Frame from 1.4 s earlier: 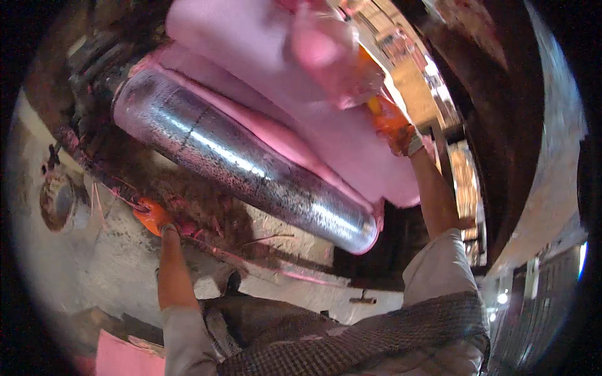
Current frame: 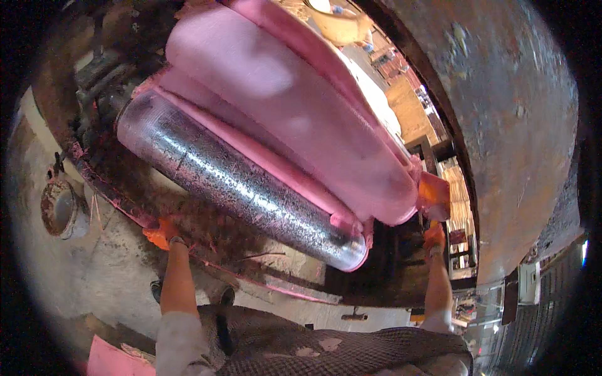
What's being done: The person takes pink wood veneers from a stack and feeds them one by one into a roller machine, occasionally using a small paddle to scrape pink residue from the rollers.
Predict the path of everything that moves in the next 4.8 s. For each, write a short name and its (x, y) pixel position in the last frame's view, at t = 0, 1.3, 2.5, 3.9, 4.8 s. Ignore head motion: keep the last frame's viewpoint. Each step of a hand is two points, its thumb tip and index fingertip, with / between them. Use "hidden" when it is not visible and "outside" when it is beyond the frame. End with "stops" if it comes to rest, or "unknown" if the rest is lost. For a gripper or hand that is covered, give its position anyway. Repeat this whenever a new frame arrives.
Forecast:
small paddle with yellow handle: (434, 197) (210, 100) (321, 235) (251, 150) (204, 152)
left hand: (160, 208)/(150, 222) (123, 336)/(128, 330) (95, 314)/(96, 311) (56, 257)/(59, 259) (74, 242)/(76, 235)
right hand: (422, 231)/(427, 229) (246, 118)/(245, 107) (312, 263)/(318, 261) (207, 180)/(218, 185) (178, 183)/(169, 184)

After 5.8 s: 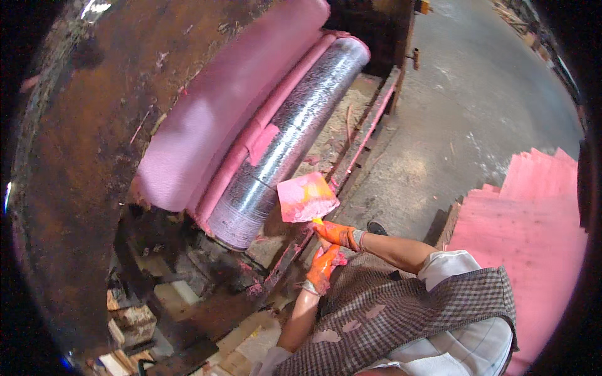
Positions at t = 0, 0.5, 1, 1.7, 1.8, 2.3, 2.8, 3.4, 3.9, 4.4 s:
small paddle with yellow handle: (308, 199) (268, 245) (254, 249) stops
pink wood veneer sheet: hidden hidden hidden (378, 189) (378, 189) (378, 189) (332, 175) (450, 178) (565, 244) (545, 272)
pink wood veneer sheet: hidden hidden hidden hidden hidden hidden hidden hidden (491, 196) (391, 176)
left hand: (332, 247)/(337, 243) (268, 249)/(273, 240) (300, 266)/(316, 274) (360, 277)/(356, 277) (349, 276)/(346, 277) (296, 271)/(298, 269) (263, 226)/(274, 222) (386, 242)/(389, 227) (524, 296)/(538, 273) (341, 211)/(325, 195)
right hand: (313, 227)/(313, 235) (410, 259)/(416, 254) (429, 321)/(430, 318) (442, 291)/(445, 287) (440, 293)/(442, 290) (422, 280)/(425, 275) (409, 270)/(413, 263) (381, 273)/(399, 255) unknown

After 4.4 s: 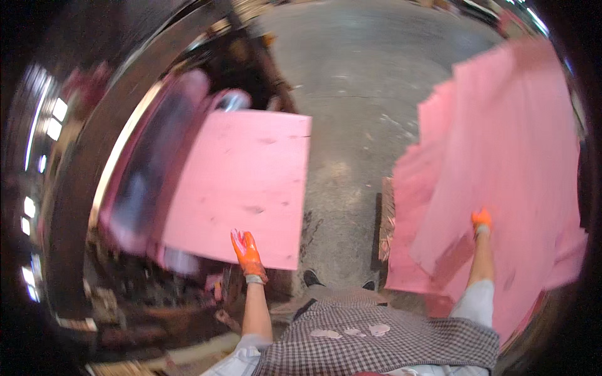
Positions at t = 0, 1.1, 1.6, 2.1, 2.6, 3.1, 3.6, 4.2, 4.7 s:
pink wood veneer sheet: (503, 179) (486, 213) (486, 213) hidden hidden hidden hidden hidden hidden
pink wood veneer sheet: (243, 186) (258, 167) (465, 172) (485, 201) (485, 201) (485, 201) (485, 201) hidden hidden
pink wood veneer sheet: hidden hidden (275, 206) (247, 184) (231, 195) (232, 179) (476, 134) (518, 196) (518, 196)
pink wood veneer sheet: hidden hidden hidden hidden hidden hidden (236, 142) (221, 174) (219, 182)
left hand: (256, 233)/(243, 226) (273, 218)/(272, 213) (466, 236)/(472, 201) (239, 236)/(229, 231) (219, 257)/(223, 260) (259, 246)/(260, 235) (468, 254)/(485, 217) (231, 219)/(221, 214) (199, 236)/(201, 238)
right hand: (484, 214)/(490, 213) (306, 262)/(322, 244) (394, 258)/(400, 251) (388, 288)/(395, 284) (329, 246)/(336, 240) (313, 268)/(326, 248) (533, 222)/(545, 224) (413, 255)/(416, 257) (313, 249)/(321, 241)

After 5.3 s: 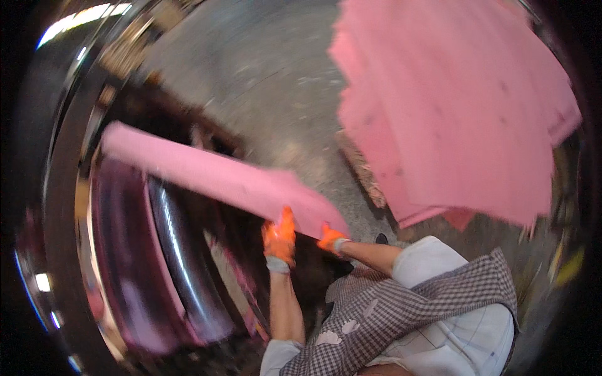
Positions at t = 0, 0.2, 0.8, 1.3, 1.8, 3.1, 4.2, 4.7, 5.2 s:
pink wood veneer sheet: (230, 180) (263, 58) (441, 103) (441, 103) (441, 103) hidden hidden hidden hidden
pink wood veneer sheet: hidden (207, 239) (207, 239) (207, 239) (208, 251) (469, 100) (469, 100) (469, 100) hidden
pink wood veneer sheet: hidden hidden hidden hidden hidden (206, 234) (242, 177) (399, 107) (429, 84)
left hand: (288, 218)/(283, 210) (385, 135)/(371, 116) (286, 241)/(267, 233) (245, 317)/(247, 317) (254, 301)/(257, 292) (262, 286)/(247, 293) (293, 203)/(292, 204) (407, 174)/(397, 144) (246, 320)/(239, 322)
right hand: (320, 239)/(327, 225) (334, 200)/(333, 196) (425, 211)/(427, 210) (338, 222)/(337, 209) (335, 250)/(333, 232) (394, 184)/(398, 177) (322, 240)/(325, 225) (431, 190)/(431, 193) (366, 212)/(371, 206)

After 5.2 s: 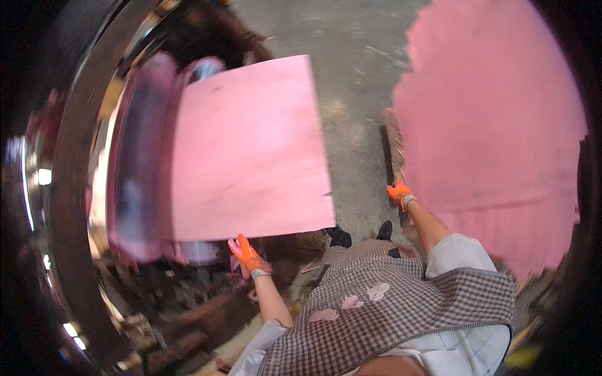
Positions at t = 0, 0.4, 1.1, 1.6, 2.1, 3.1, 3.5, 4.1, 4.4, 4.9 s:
pink wood veneer sheet: (249, 150) (211, 178) (309, 33) (545, 112) (482, 121) (482, 121) (482, 121) hidden hidden hidden
pink wood veneer sheet: hidden hidden (169, 152) (169, 152) (206, 166) (239, 133) (435, 64) (496, 122) stops
pink wood veneer sheet: hidden hidden hidden hidden hidden hidden (246, 166) (237, 151) (232, 162) (230, 173)
left hand: (242, 237)/(232, 238) (226, 245)/(228, 247) (401, 130)/(398, 124) (430, 147)/(433, 119) (251, 229)/(241, 227) (293, 179)/(292, 177) (489, 179)/(494, 146) (266, 209)/(250, 201) (240, 241)/(235, 242) (230, 234)/(236, 226)
right hand: (388, 188)/(395, 186) (350, 196)/(357, 188) (381, 194)/(392, 180) (538, 134)/(545, 126) (403, 175)/(406, 171) (326, 206)/(338, 200) (402, 185)/(400, 178) (396, 201)/(401, 200) (374, 180)/(379, 176) (357, 200)/(362, 191)

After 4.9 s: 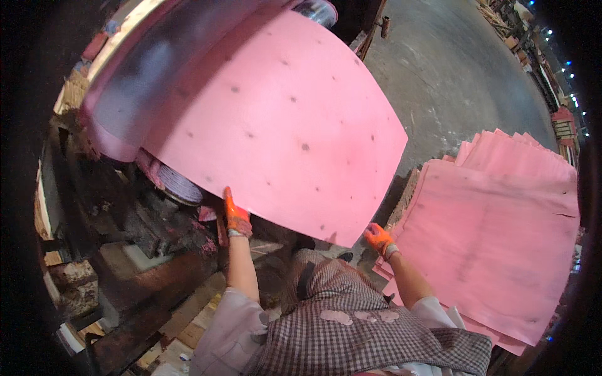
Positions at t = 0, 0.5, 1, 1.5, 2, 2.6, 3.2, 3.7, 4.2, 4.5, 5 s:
pink wood veneer sheet: (282, 132) (474, 117) (525, 277) (506, 246) (506, 246) (506, 246) hidden hidden hidden hidden hidden
pink wood veneer sheet: hidden (273, 68) (273, 68) (273, 68) (273, 114) (476, 109) (496, 255) stops
pink wood veneer sheet: hidden hidden hidden hidden hidden (252, 68) (252, 68) (252, 68) (289, 111) (298, 91) (523, 226)
left hand: (234, 191)/(241, 185) (489, 225)/(494, 210) (443, 258)/(449, 241) (259, 190)/(251, 183) (218, 174)/(230, 167) (473, 215)/(476, 203) (395, 214)/(392, 194) (251, 185)/(239, 181) (247, 180)/(250, 180) (353, 201)/(359, 188) (495, 265)/(510, 249)
right hand: (367, 234)/(372, 228) (409, 242)/(421, 237) (496, 291)/(506, 292) (396, 244)/(399, 240) (355, 227)/(361, 221) (368, 215)/(373, 207) (384, 297)/(385, 298) (383, 216)/(384, 213) (361, 224)/(367, 214) (356, 234)/(374, 216) (526, 300)/(531, 304)

